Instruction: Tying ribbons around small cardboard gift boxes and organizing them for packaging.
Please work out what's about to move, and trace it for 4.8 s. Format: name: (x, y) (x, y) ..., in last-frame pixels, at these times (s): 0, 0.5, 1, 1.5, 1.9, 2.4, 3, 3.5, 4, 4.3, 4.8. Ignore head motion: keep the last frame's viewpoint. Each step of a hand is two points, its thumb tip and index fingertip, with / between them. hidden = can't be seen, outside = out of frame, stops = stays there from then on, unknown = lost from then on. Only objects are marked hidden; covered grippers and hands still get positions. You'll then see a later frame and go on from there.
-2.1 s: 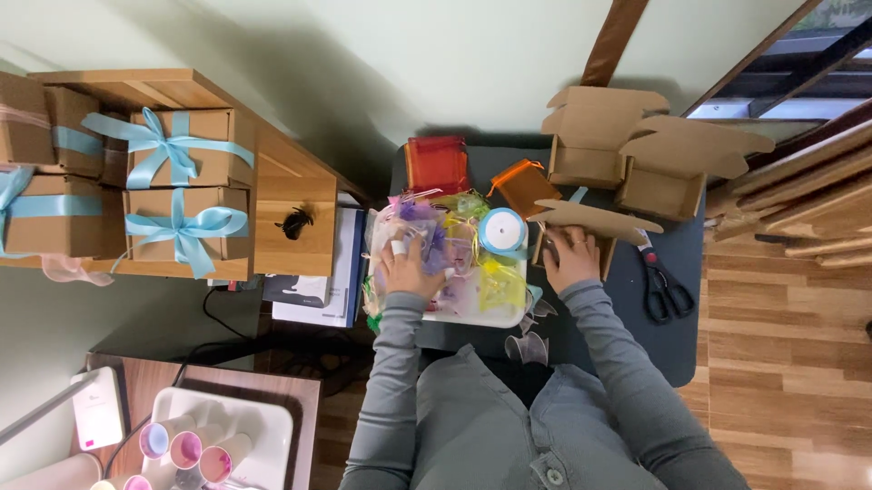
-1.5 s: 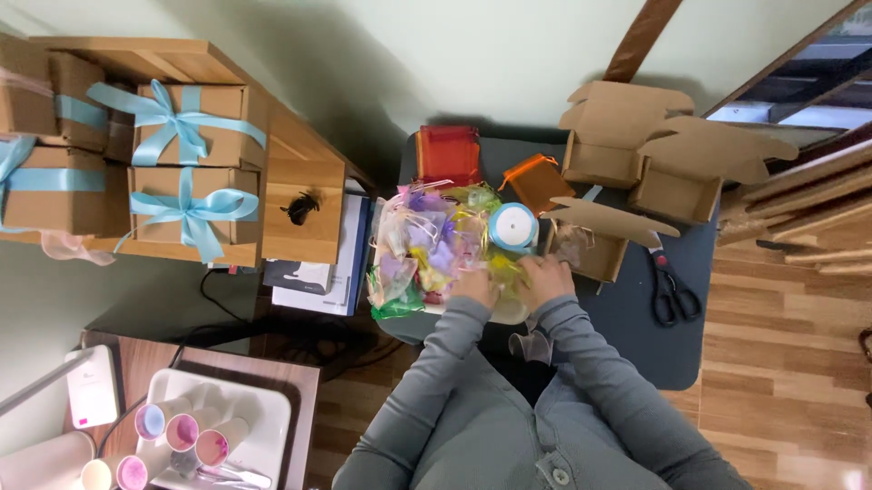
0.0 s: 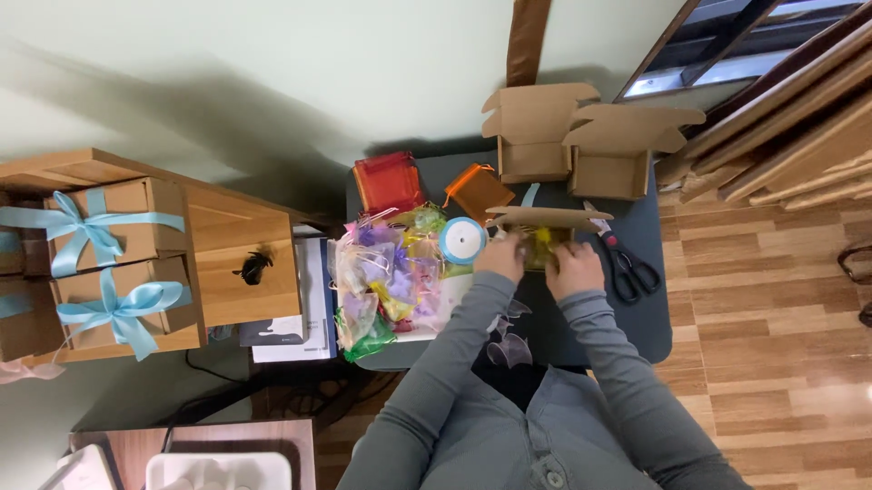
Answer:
left hand: (523, 251)/(524, 237) (505, 250)/(505, 235) (518, 261)/(513, 253) (507, 267)/(507, 250) (509, 261)/(511, 242) (512, 258)/(507, 243) (522, 260)/(514, 246) (522, 260)/(517, 246) (514, 267)/(512, 253) (512, 269)/(510, 264) (509, 271)/(508, 263)
right hand: (550, 259)/(551, 249) (541, 259)/(546, 252) (547, 262)/(547, 252) (529, 264)/(515, 236) (539, 252)/(527, 234) (540, 258)/(537, 250) (564, 262)/(562, 250) (560, 277)/(559, 267) (521, 257)/(511, 242) (516, 259)/(508, 229) (511, 254)/(507, 237)

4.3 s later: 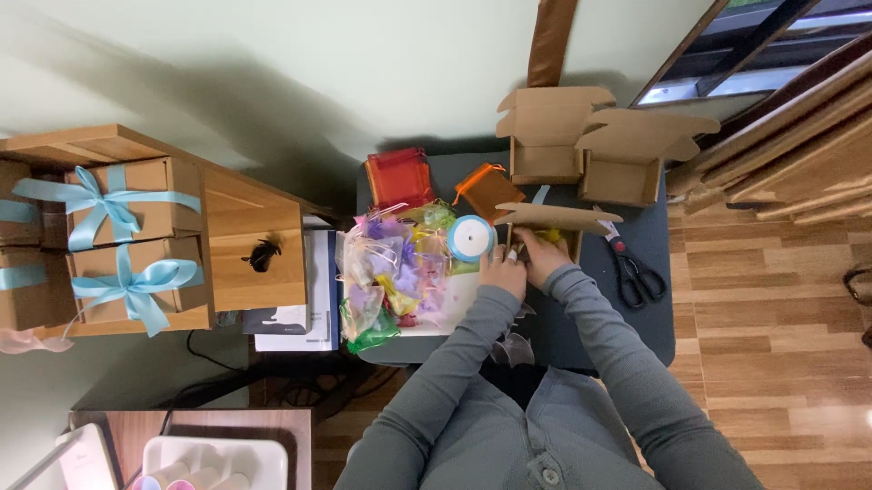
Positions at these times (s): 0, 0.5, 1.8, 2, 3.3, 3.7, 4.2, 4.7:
left hand: (518, 270)/(517, 265) (515, 272)/(514, 264) (520, 265)/(518, 254) (528, 266)/(525, 254) (524, 268)/(526, 265) (516, 259)/(511, 255) (520, 264)/(498, 226) (524, 274)/(498, 233)
right hand: (523, 261)/(516, 230) (518, 255)/(515, 238) (538, 246)/(542, 241) (543, 252)/(543, 243) (564, 256)/(592, 238) (578, 258)/(599, 249) (588, 239)/(597, 233) (583, 248)/(594, 230)

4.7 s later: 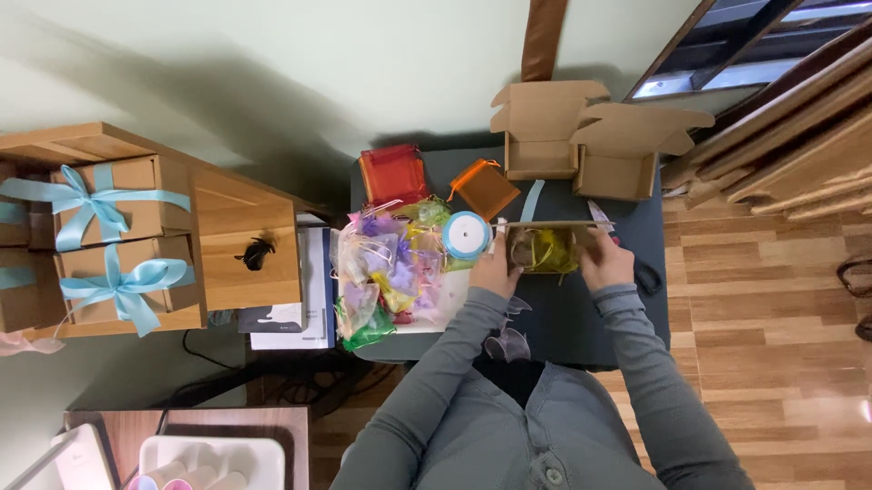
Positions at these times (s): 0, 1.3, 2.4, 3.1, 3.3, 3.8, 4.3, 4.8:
small brown cardboard box: (545, 246) (548, 254) (549, 253) (547, 229) (543, 224) (533, 229) stops
yellow organza pouch: (549, 249) hidden hidden (554, 229) (550, 226) (528, 224) hidden hidden
left hand: (521, 272)/(495, 231) (517, 266)/(513, 243) (522, 277)/(514, 235) (521, 246)/(497, 222) (514, 238)/(492, 220) (528, 269)/(493, 207) (522, 258)/(503, 217) (523, 255)/(486, 195)
right hand: (580, 246)/(590, 228) (577, 264)/(571, 234) (564, 255)/(569, 229) (577, 262)/(583, 202) (571, 255)/(578, 206) (573, 238)/(566, 218) (550, 264)/(561, 218) (551, 259)/(563, 222)

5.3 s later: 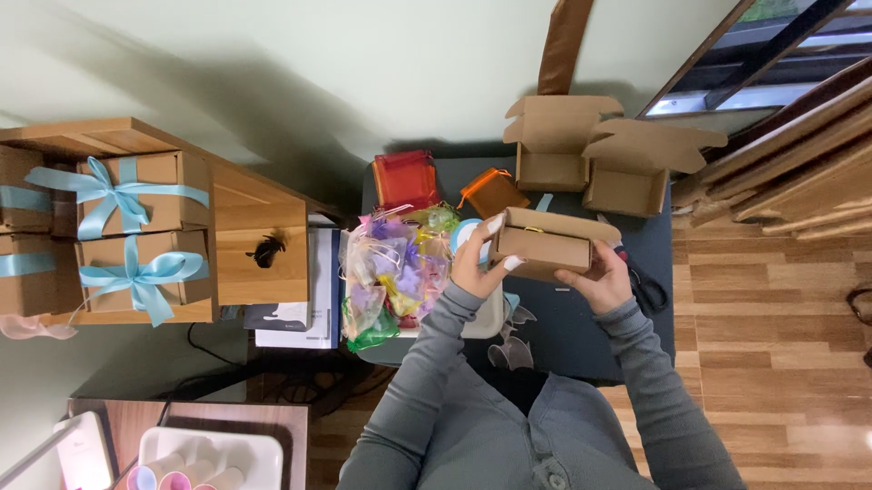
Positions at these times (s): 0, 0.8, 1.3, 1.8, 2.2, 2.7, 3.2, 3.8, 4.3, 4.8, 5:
left hand: (520, 261)/(500, 217) (504, 252)/(509, 214) (497, 246)/(505, 227) (525, 274)/(512, 214) (523, 268)/(496, 207) (533, 275)/(506, 201) (531, 276)/(501, 205) (532, 272)/(498, 208) (531, 261)/(499, 229) stops
right hand: (560, 275)/(571, 239) (561, 276)/(572, 238) (561, 279)/(570, 237) (564, 271)/(571, 232) (604, 236)/(597, 232) (596, 241)/(602, 255) (606, 252)/(606, 257) (600, 255)/(602, 226) (602, 246)/(606, 216) (608, 253)/(609, 226) (609, 252)/(610, 224)

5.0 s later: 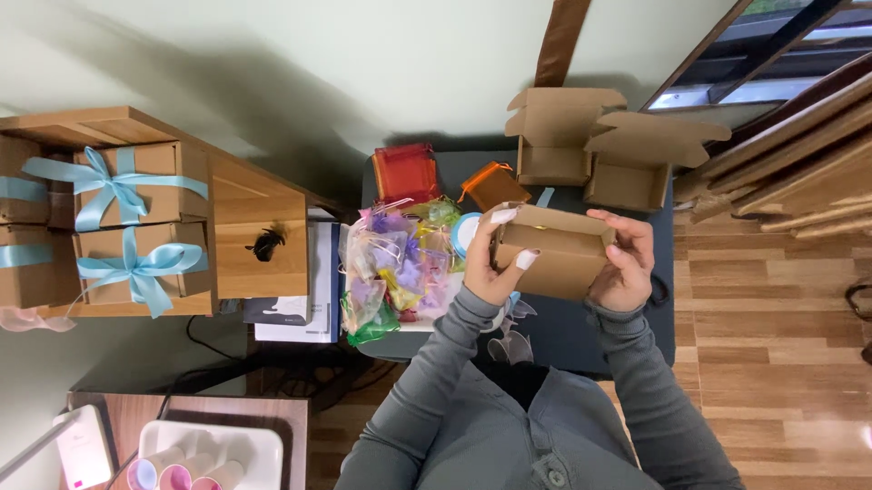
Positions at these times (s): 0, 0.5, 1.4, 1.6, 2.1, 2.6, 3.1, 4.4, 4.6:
left hand: (532, 252)/(512, 212) (514, 244)/(500, 197) (502, 236)/(506, 214) (522, 249)/(506, 219) (535, 257)/(513, 225) (557, 267)/(522, 217) (506, 252)/(514, 227) (550, 271)/(535, 222) (546, 266)/(531, 229)
right hand: (614, 250)/(615, 221) (616, 252)/(615, 224) (604, 265)/(603, 241) (620, 253)/(605, 245) (617, 247)/(604, 250) (580, 250)/(593, 238) (579, 246)/(589, 241) stops

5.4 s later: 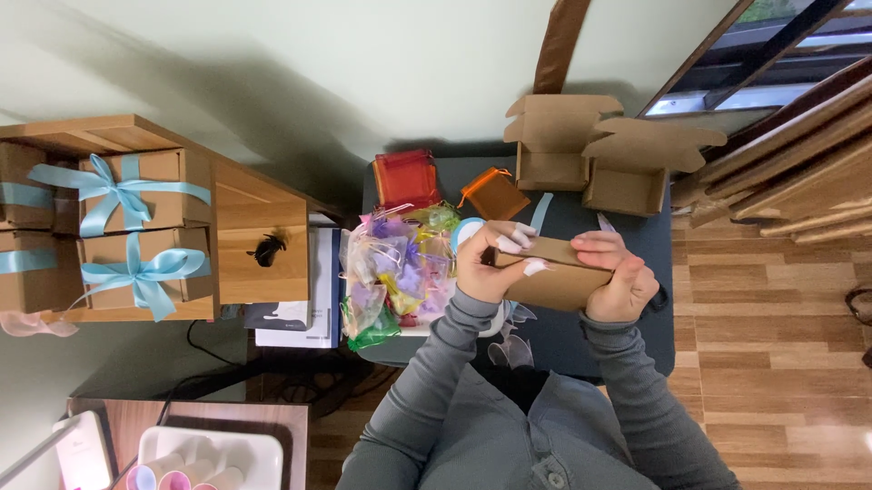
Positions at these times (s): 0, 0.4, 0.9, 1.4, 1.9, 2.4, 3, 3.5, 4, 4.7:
small brown cardboard box: (553, 272) (559, 259) (562, 251) (557, 255) (569, 274) (579, 274) (573, 276) (551, 282) stops
light blue satin ribbon: (541, 212) (541, 212) (541, 212) (541, 212) (541, 212) (541, 236) (512, 248) (457, 218) (411, 222) (524, 226)
left hand: (542, 264)/(515, 247) (548, 280)/(512, 268) (528, 250)/(515, 207) (529, 239)/(513, 222) (544, 274)/(514, 233) (507, 276)/(506, 255) (481, 265)/(481, 256) (472, 214)/(465, 205) (463, 217)/(459, 205) (514, 287)/(519, 261)
right hand: (638, 259)/(584, 256) (598, 243)/(569, 218) (591, 287)/(590, 251) (570, 244)/(577, 225) (582, 264)/(598, 246) (596, 266)/(614, 248) (586, 272)/(620, 251) (544, 264)/(556, 233) (492, 243)/(482, 241) (669, 172)/(658, 165)

